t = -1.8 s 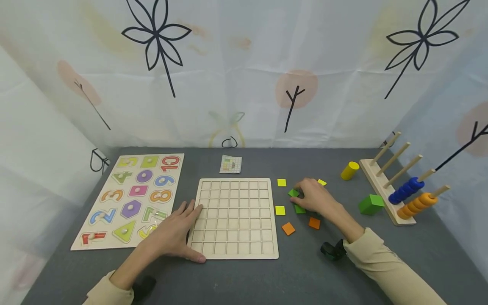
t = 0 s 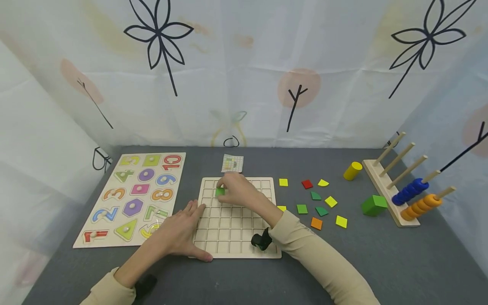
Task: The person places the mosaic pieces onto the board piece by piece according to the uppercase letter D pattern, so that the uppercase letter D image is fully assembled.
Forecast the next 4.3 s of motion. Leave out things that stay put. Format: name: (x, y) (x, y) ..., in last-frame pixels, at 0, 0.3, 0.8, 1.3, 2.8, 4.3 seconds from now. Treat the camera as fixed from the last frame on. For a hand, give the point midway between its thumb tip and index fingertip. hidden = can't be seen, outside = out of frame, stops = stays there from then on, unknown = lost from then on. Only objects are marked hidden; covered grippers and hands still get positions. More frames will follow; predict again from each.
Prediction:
right hand: (218, 195) (213, 194) (213, 196) (213, 197) (226, 200) (297, 212)

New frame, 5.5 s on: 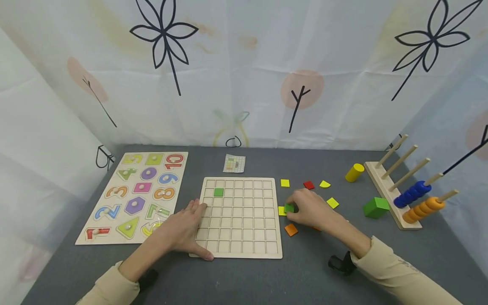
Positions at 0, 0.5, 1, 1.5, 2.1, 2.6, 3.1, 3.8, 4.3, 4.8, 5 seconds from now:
green square tile: (289, 208) (268, 207) (252, 202) (235, 193) (229, 191) stops
right hand: (294, 216) (270, 212) (252, 206) (234, 198) (225, 194) (228, 199) (229, 199) (234, 187) (264, 181) (280, 185) (281, 185)

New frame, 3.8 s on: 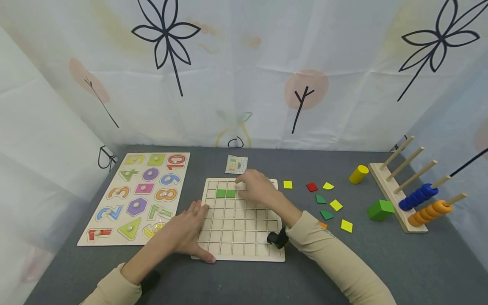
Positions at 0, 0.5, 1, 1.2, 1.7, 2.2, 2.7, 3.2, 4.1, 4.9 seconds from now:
yellow square tile: (287, 185) (288, 185) (288, 185) (288, 185) (287, 185) (280, 184) (265, 185) (248, 187) (240, 193) (240, 194)
right hand: (236, 189) (266, 183) (283, 187) (284, 186) (284, 187) (276, 189) (263, 186) (245, 189) (237, 195) (237, 198)

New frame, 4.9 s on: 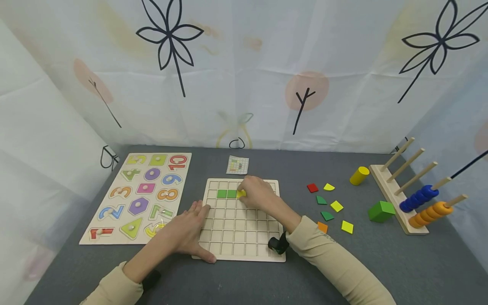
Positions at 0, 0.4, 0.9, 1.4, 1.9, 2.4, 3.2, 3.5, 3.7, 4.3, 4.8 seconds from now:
dark green quarter-circle tile: (321, 200) (321, 200) (321, 200) (321, 200) (321, 200) (321, 200) (321, 201) (319, 201) (315, 200) (294, 197) (271, 197)
right hand: (238, 198) (238, 198) (246, 193) (273, 194) (301, 197) (311, 203) (317, 205) (315, 205) (311, 204) (289, 199) (266, 200)

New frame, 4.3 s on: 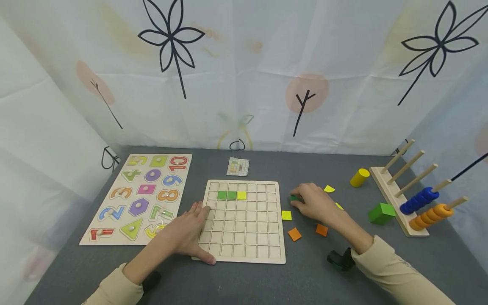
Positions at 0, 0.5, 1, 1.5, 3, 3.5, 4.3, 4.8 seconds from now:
dark green quarter-circle tile: (294, 198) (271, 198) (252, 201) (252, 203) stops
right hand: (289, 201) (266, 202) (247, 205) (247, 207) (262, 198) (287, 192) (307, 193) (309, 194)

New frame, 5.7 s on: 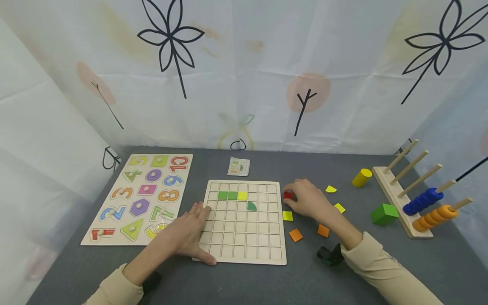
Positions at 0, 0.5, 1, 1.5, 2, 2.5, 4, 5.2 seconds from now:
red square tile: (288, 196) (267, 204) (253, 211) (251, 214) (253, 214) stops
right hand: (283, 199) (264, 207) (250, 216) (248, 218) (250, 218) (251, 217) (324, 220) (308, 219)

